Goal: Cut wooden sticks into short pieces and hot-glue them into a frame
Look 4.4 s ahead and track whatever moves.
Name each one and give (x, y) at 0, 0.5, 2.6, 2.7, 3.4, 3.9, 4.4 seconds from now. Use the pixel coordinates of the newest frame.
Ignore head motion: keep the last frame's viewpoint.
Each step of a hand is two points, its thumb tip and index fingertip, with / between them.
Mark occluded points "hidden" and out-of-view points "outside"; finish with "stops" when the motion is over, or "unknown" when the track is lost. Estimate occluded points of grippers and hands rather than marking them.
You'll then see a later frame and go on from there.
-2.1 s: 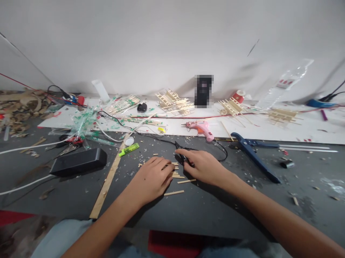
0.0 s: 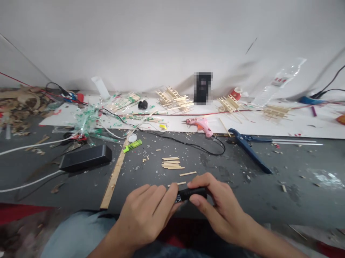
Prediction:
black marker pen: (184, 195) outside (253, 125) (255, 128) stops
black marker cap: (201, 192) outside hidden hidden hidden hidden hidden
bunch of short wooden sticks: (171, 163) (171, 163) (175, 162) (175, 163) (177, 162) (177, 159) (163, 122)
short wooden stick: (188, 173) (188, 173) (188, 173) (188, 173) (188, 172) (190, 172) (177, 171)
left hand: (179, 202)/(178, 188) outside (172, 165)/(176, 163) (174, 164)/(179, 162) (174, 163)/(173, 167) (169, 163)/(177, 159) (165, 120)/(165, 118)
right hand: (193, 196)/(189, 191) outside (272, 124)/(274, 123) (275, 123)/(275, 124) (195, 172)/(194, 174) (199, 168)/(196, 171) (183, 180)/(185, 184)

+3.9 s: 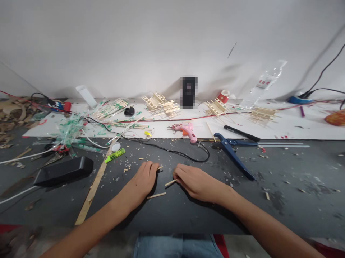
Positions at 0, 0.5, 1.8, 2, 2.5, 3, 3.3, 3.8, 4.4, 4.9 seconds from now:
bunch of short wooden sticks: (159, 169) (143, 132) (165, 158) (164, 158) (169, 168) (123, 134) (122, 131) (160, 152) (163, 160) (165, 167)
short wooden stick: (171, 183) (157, 183) hidden hidden hidden hidden hidden hidden hidden hidden
short wooden stick: hidden (131, 175) (131, 175) (131, 175) (131, 175) (131, 175) (145, 168) (174, 154) (169, 157) hidden
left hand: (151, 173)/(160, 169) (145, 130)/(145, 128) (164, 151)/(167, 145) (167, 155)/(169, 146) (177, 164)/(178, 154) (131, 138)/(130, 134) (127, 133)/(126, 130) (167, 149)/(169, 152) (171, 153)/(174, 160) (173, 158)/(171, 166)
right hand: (180, 179)/(177, 182) (163, 192)/(165, 196) (168, 169)/(161, 166) (169, 173)/(162, 170) (165, 180)/(163, 153) (153, 181)/(152, 182) (125, 185)/(129, 187) (171, 155)/(168, 151) (167, 166)/(169, 146) (164, 175)/(161, 153)

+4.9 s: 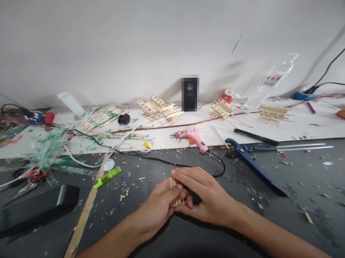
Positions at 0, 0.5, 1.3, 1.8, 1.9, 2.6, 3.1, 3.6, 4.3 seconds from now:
bunch of short wooden sticks: (176, 193) (182, 199) (177, 191) (178, 193) (176, 191) (177, 192) (169, 178) (173, 187) (170, 192)
short wooden stick: hidden hidden hidden hidden hidden (184, 193) (188, 180) (187, 182) (166, 169)
left hand: (189, 182)/(185, 193) (198, 190)/(202, 190) (192, 182)/(199, 178) (190, 184)/(198, 180) (190, 182)/(197, 180) (192, 184)/(203, 187) (177, 178)/(184, 177) (178, 188)/(184, 173) (172, 165)/(169, 161)
right hand: (176, 205)/(171, 176) (178, 216)/(172, 181) (178, 208)/(176, 173) (179, 209)/(176, 175) (179, 212)/(176, 173) (181, 203)/(175, 171) (188, 191)/(185, 165) (188, 195)/(186, 163) (189, 143)/(197, 144)

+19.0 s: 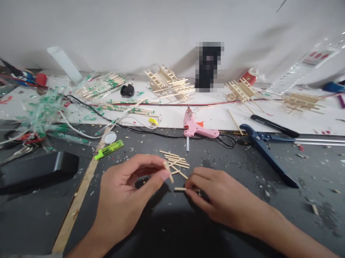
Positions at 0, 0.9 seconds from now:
short wooden stick: (169, 172) (178, 201)
left hand: (165, 169)/(166, 165) (176, 192)/(178, 185)
right hand: (190, 187)/(191, 194) (195, 199)/(185, 200)

